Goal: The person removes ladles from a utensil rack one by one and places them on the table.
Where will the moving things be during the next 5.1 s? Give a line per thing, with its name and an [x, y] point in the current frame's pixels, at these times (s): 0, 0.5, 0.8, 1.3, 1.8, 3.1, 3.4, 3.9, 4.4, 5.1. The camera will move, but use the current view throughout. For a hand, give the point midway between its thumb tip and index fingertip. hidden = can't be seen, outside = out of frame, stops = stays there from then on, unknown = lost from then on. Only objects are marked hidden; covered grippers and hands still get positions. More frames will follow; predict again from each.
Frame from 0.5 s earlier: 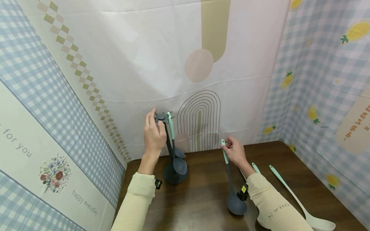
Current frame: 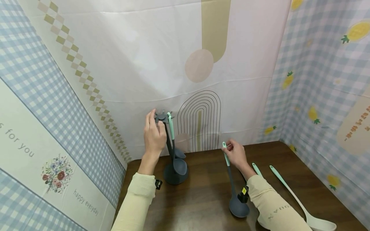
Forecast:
dark gray ladle with mint handle: [232, 180] [231, 180] [231, 180] [231, 184] [232, 186] [235, 193] [236, 194] [239, 196] [244, 204] [244, 204]
right hand: [225, 147] [226, 148] [227, 153] [228, 160] [230, 164] [233, 172] [233, 172] [233, 170] [225, 154] [218, 148]

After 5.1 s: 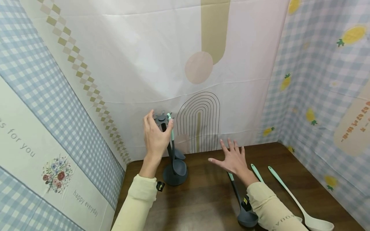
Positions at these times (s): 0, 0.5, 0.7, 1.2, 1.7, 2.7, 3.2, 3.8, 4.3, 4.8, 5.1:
dark gray ladle with mint handle: [173, 147] [173, 147] [173, 147] [173, 147] [173, 147] [167, 151] [167, 153] [171, 153] [174, 152] stops
left hand: [164, 115] [162, 115] [160, 115] [158, 115] [156, 118] stops
right hand: [217, 149] [214, 147] [209, 145] [196, 140] [184, 139] [166, 147] [165, 150] [169, 150] [171, 150] stops

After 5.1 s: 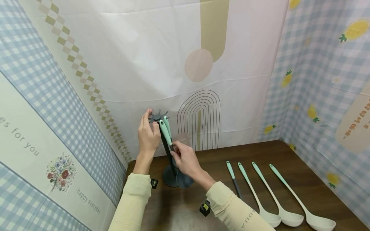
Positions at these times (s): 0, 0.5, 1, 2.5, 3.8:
dark gray ladle with mint handle: [173, 151] [174, 151] [175, 151] [196, 152] [210, 163]
right hand: [172, 149] [173, 149] [174, 149] [195, 146] [208, 155]

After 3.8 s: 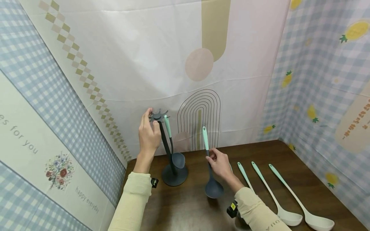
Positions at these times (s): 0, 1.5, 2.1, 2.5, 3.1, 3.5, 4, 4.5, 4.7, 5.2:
dark gray ladle with mint handle: [209, 162] [216, 182] [218, 187] [219, 189] stops
right hand: [208, 154] [214, 173] [216, 177] [217, 181] [217, 182] [216, 176] [211, 162] [207, 153] [206, 153] [203, 151]

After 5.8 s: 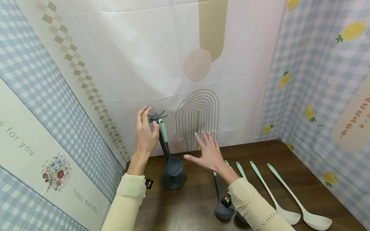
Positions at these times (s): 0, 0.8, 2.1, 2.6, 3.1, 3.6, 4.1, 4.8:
dark gray ladle with mint handle: [167, 148] [167, 148] [165, 152] [167, 155] [170, 156] [172, 156] [175, 155] [180, 155]
right hand: [192, 144] [172, 142] [165, 152] [166, 155] [168, 155] [169, 155] [172, 154] [178, 152]

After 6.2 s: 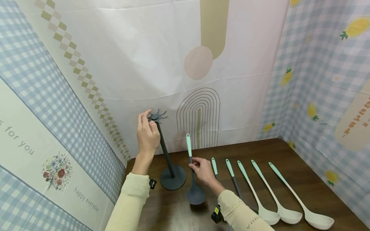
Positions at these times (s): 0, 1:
dark gray ladle with mint handle: [192, 169] [197, 180]
right hand: [191, 161] [196, 171]

